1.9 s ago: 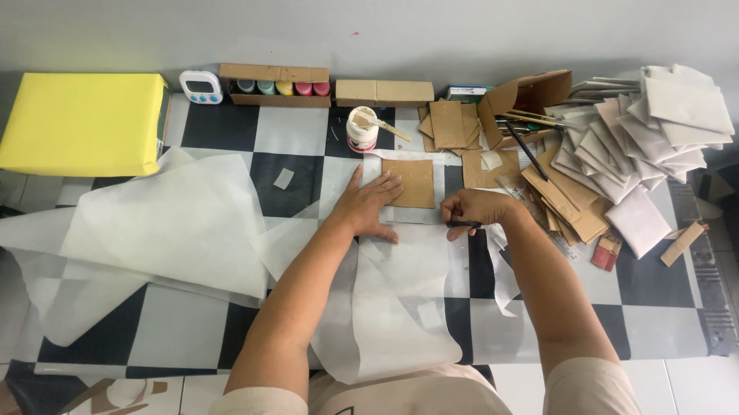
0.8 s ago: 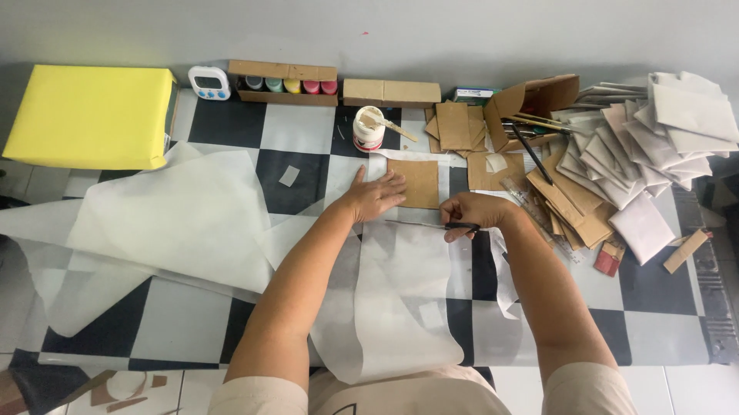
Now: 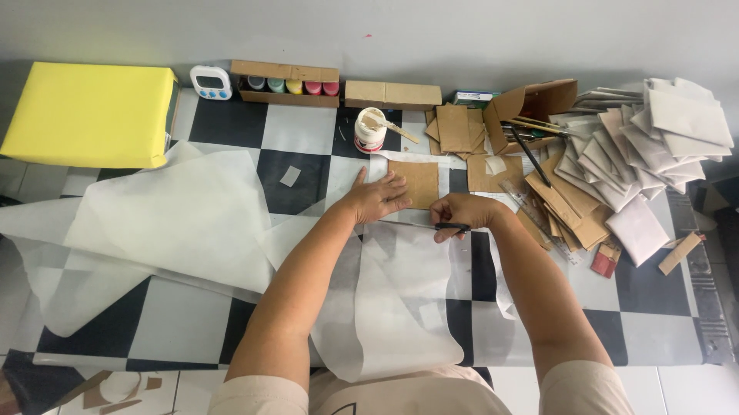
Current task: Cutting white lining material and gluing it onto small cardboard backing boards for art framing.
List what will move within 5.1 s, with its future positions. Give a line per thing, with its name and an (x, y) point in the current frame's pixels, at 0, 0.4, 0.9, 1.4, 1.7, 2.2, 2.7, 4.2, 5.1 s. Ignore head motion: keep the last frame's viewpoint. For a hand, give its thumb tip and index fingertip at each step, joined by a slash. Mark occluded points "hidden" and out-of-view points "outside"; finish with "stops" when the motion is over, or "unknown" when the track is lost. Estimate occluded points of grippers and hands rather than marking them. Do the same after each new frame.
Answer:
black-handled scissors: (435, 226) (432, 227) (424, 226) (418, 228) (452, 236) (459, 202) (391, 205) (320, 201) (320, 201)
large white lining sheet: (379, 290) (379, 290) (379, 290) (379, 290) (379, 290) (369, 294) (269, 200) (226, 152) (226, 152)
small brown cardboard backing board: (413, 186) (413, 186) (413, 186) (413, 186) (413, 186) (413, 186) (413, 186) (415, 186) (415, 207)
small white lining piece: hidden hidden hidden hidden (410, 194) (410, 194) (410, 194) (412, 189) (413, 210)
left hand: (416, 199)/(407, 190) (416, 200)/(407, 189) (417, 199)/(407, 189) (415, 198)/(407, 189) (404, 198)/(397, 174) (372, 289)/(380, 269) (262, 182)/(270, 187) (405, 212)/(411, 205) (418, 216)/(417, 187)
right hand: (434, 244)/(436, 230) (433, 246)/(433, 230) (426, 245)/(426, 229) (421, 249)/(420, 232) (461, 253)/(448, 229) (463, 224)/(465, 204) (391, 223)/(398, 205) (433, 220)/(428, 228) (429, 246)/(428, 249)

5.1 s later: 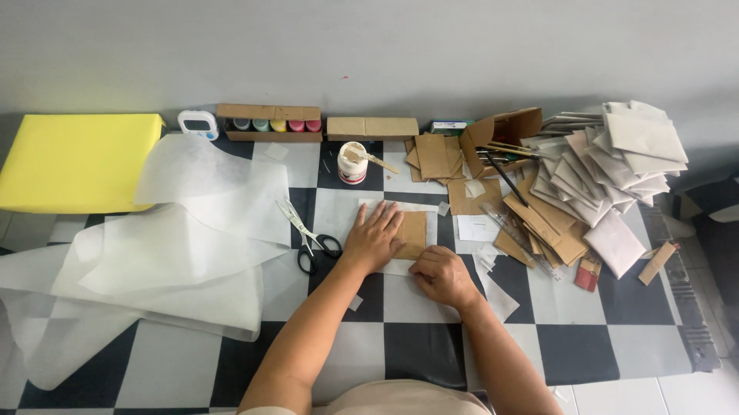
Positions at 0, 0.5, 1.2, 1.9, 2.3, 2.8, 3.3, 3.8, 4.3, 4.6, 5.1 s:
left hand: (404, 242)/(401, 214) (402, 267)/(399, 253) (389, 271)/(380, 276) (406, 236)/(404, 221) (404, 226)/(394, 202) (405, 228)/(393, 207) (405, 227)/(394, 205) (402, 228)/(394, 192) (402, 229)/(391, 194) (404, 228)/(385, 200) (408, 234)/(384, 200)
right hand: (416, 271)/(415, 274) (390, 234)/(393, 218) (382, 237)/(386, 213) (384, 238)/(387, 216) (386, 233)/(392, 219) (392, 234)/(397, 210) (394, 232)/(401, 207) (397, 229)/(401, 207) (399, 231)/(402, 208) stops

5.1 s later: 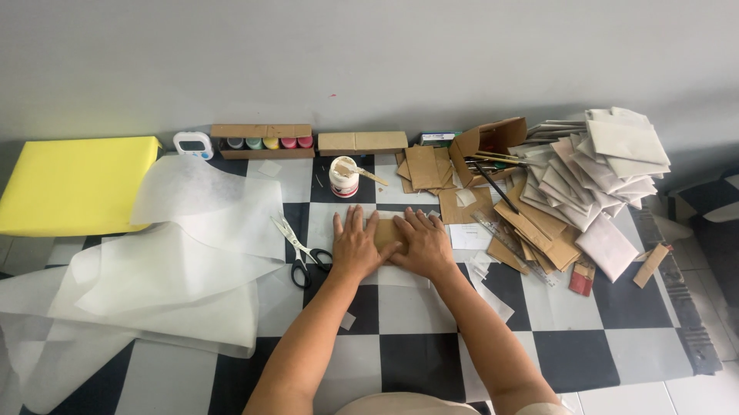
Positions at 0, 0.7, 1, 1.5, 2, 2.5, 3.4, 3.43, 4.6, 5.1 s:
left hand: (400, 246)/(376, 214) (398, 244)/(366, 212) (399, 245)/(366, 213) (396, 241)/(366, 213) (396, 241)/(364, 212) (397, 244)/(367, 207) (392, 244)/(364, 212) (393, 244)/(364, 212) (400, 252)/(389, 246) (389, 257)/(384, 244)
right hand: (393, 249)/(395, 220) (389, 250)/(404, 218) (392, 246)/(409, 218) (389, 247)/(412, 217) (388, 246)/(414, 215) (387, 250)/(416, 216) (387, 251)/(421, 216) (387, 252)/(421, 216) (413, 261)/(417, 264) (404, 263)/(413, 252)

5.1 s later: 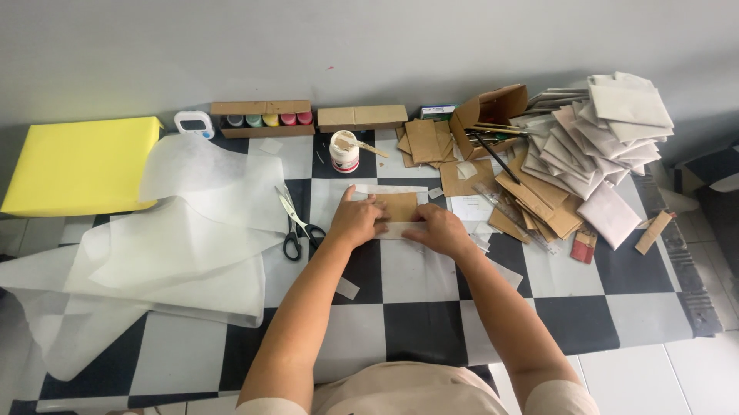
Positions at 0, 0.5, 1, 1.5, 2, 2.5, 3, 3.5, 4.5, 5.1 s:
left hand: (391, 229)/(386, 217) (396, 226)/(388, 211) (410, 220)/(405, 196) (411, 227)/(389, 191) (403, 236)/(389, 193) (363, 242)/(389, 195) (360, 241)/(388, 195) (350, 229)/(389, 195) (392, 238)/(389, 194) (410, 254)/(402, 229)
right hand: (406, 234)/(414, 224) (402, 236)/(401, 192) (409, 233)/(404, 191) (405, 238)/(405, 191) (423, 244)/(409, 192) (422, 244)/(406, 191) (428, 245)/(406, 192) (421, 246)/(406, 192) (402, 232)/(406, 191) (402, 234)/(405, 192)

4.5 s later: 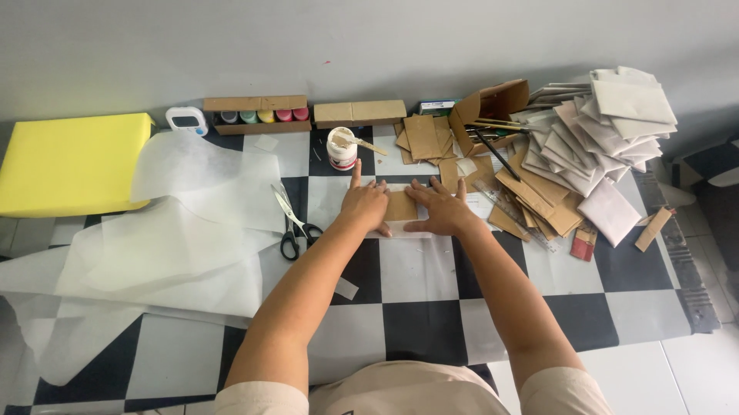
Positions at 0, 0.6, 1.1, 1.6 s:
left hand: (391, 236)/(388, 191) (410, 252)/(401, 227) (415, 263)/(400, 230) (413, 268)/(378, 221)

